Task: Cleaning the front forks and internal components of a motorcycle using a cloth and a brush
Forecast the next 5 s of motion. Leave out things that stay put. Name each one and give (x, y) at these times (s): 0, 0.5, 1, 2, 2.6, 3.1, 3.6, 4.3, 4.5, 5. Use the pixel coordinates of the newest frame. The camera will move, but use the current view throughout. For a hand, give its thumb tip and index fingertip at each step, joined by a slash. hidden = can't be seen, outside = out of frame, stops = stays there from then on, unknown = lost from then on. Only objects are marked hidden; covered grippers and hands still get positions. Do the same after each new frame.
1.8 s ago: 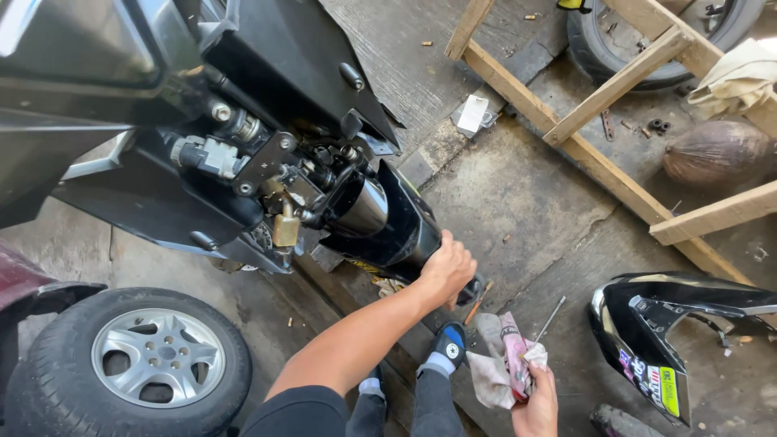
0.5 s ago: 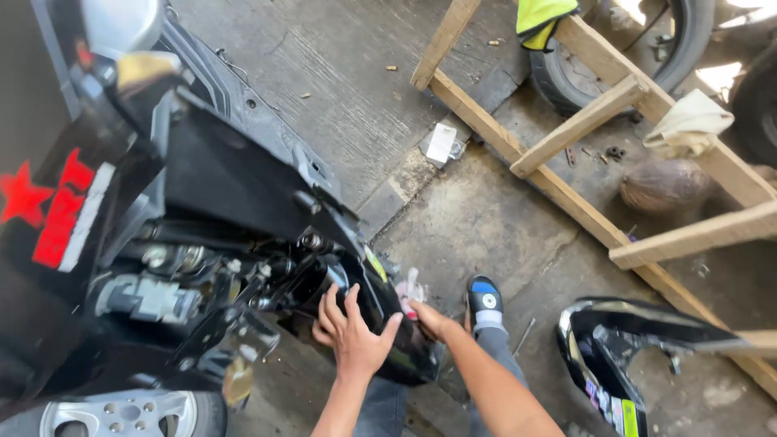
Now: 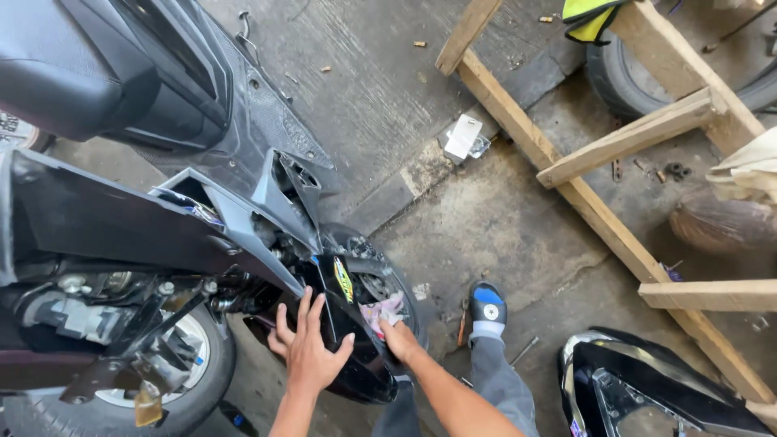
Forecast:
pink and white stained rag: (382, 314) (387, 314) (389, 309) (393, 310) (392, 309) (371, 307) (388, 273) (398, 277) stops
right hand: (382, 319)/(386, 327) (381, 323)/(390, 334) (385, 324)/(390, 318) (386, 321)/(394, 320) (385, 322)/(392, 317) (377, 334)/(368, 320) (396, 289)/(397, 272) (394, 296)/(392, 279) stops

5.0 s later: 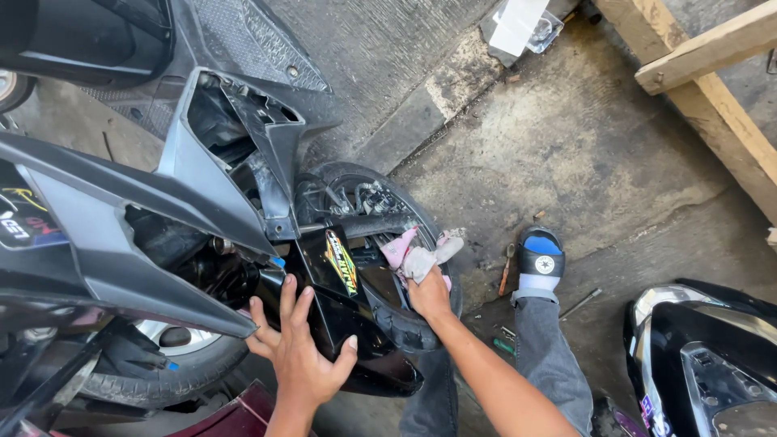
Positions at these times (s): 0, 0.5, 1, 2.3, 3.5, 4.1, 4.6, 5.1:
pink and white stained rag: (420, 256) (420, 256) (414, 238) (441, 256) (437, 255) (438, 246) stops
left hand: (353, 341)/(308, 291) (353, 341)/(311, 291) (352, 337)/(310, 289) (344, 327)/(298, 283) (347, 334)/(304, 289) (347, 331)/(302, 288) stops
right hand: (410, 278)/(411, 258) (411, 279)/(412, 258) (422, 265)/(423, 260) (437, 262)/(444, 251) (399, 291)/(416, 293) stops

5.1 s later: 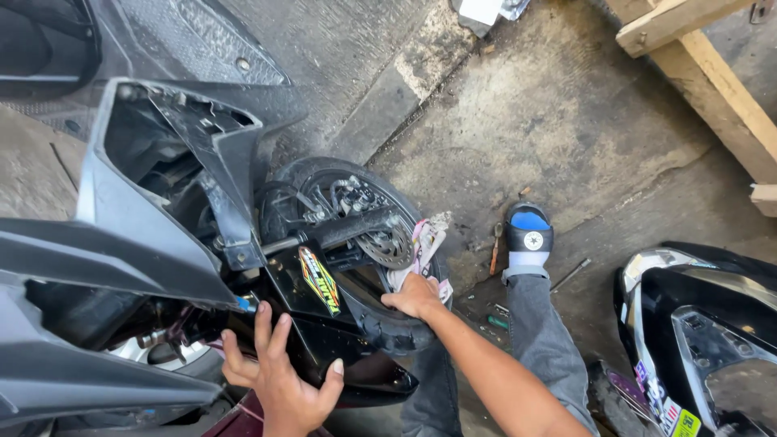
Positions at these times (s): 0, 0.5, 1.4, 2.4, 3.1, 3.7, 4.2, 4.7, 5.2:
pink and white stained rag: (425, 251) (418, 250) (425, 249) (413, 221) (415, 250) (431, 345) (306, 376) (327, 417) outside
left hand: (338, 358)/(287, 316) (333, 357)/(281, 315) (339, 351)/(285, 312) (344, 353)/(290, 314) (342, 354)/(293, 311) outside/(298, 391) outside outside outside
right hand: (386, 299)/(403, 301) (382, 297)/(398, 294) (413, 293)/(401, 250) (400, 241)/(403, 229) (395, 279)/(395, 260) (417, 341)/(415, 317) outside/(265, 406) outside/(329, 432) outside

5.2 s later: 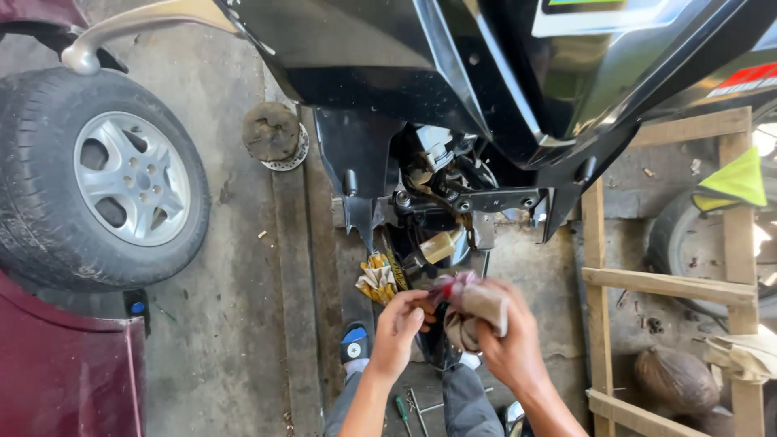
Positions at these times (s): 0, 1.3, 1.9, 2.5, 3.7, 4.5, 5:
pink and white stained rag: (470, 308) (415, 275) (450, 266) (447, 257) (444, 268) (411, 246) (434, 251)
left hand: (421, 311)/(429, 294) (390, 276)/(390, 248) (423, 258)/(424, 226) (436, 270)/(431, 244) (428, 261)/(424, 244) (418, 251)/(414, 239) (414, 257)/(416, 245)
right hand: (483, 321)/(475, 293) (437, 300)/(436, 262) (476, 274)/(470, 266) (455, 255)/(454, 240) (465, 263)/(467, 252) (430, 233)/(419, 235) (470, 241)/(468, 242)

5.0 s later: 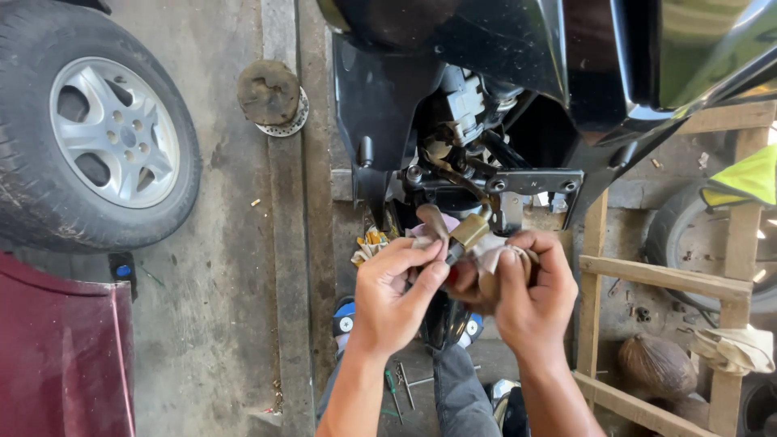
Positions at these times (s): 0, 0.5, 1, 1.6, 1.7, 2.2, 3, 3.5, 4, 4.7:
pink and white stained rag: (467, 261) (450, 291) (447, 281) (446, 283) (448, 288) (451, 283) (446, 262) (449, 244) (458, 247) (468, 275)
left hand: (447, 267)/(448, 253) (449, 278)/(455, 262) (449, 281)/(451, 271) (450, 279)/(452, 274) (451, 279)/(453, 274) (455, 284)/(457, 270) (455, 278)/(441, 257) (464, 269)/(458, 255) (474, 279)/(467, 260) (438, 235)/(458, 237)
right hand: (507, 252)/(506, 253) (466, 290)/(468, 284) (463, 286)/(468, 284) (462, 290)/(467, 288) (468, 284)/(472, 284) (474, 283)/(477, 276) (477, 261)/(478, 251) (481, 254)/(482, 245) (488, 264)/(495, 252) (498, 299)/(502, 281)

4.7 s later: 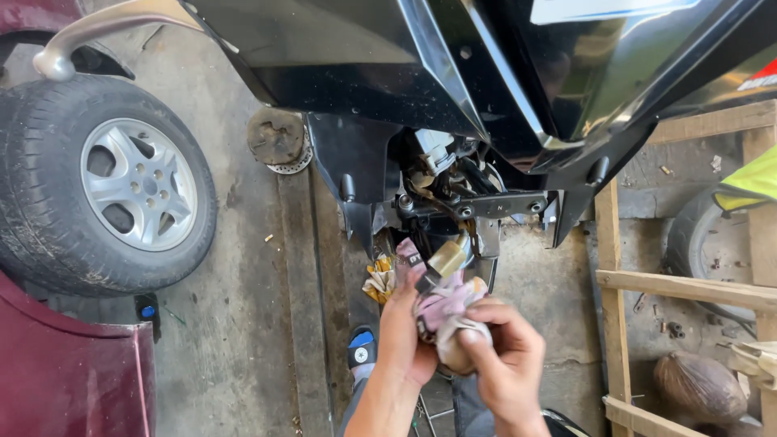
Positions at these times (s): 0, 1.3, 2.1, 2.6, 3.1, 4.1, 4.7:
pink and white stained rag: (447, 310) (584, 329) (582, 342) stops
cream cloth: (755, 363) (755, 363) outside outside (585, 357) (352, 261) (501, 309)
left hand: (411, 273)/(432, 273) (628, 322)/(626, 337) (630, 255)/(632, 264) (655, 325)/(646, 311) (464, 330)/(503, 310) (306, 324)/(314, 302) (325, 329)/(325, 306)
right hand: (466, 336)/(468, 319) (669, 342)/(677, 339) (741, 324)/(738, 318) (657, 327)/(650, 318) (499, 378)/(507, 339) (353, 281)/(345, 253) (441, 261)/(458, 237)

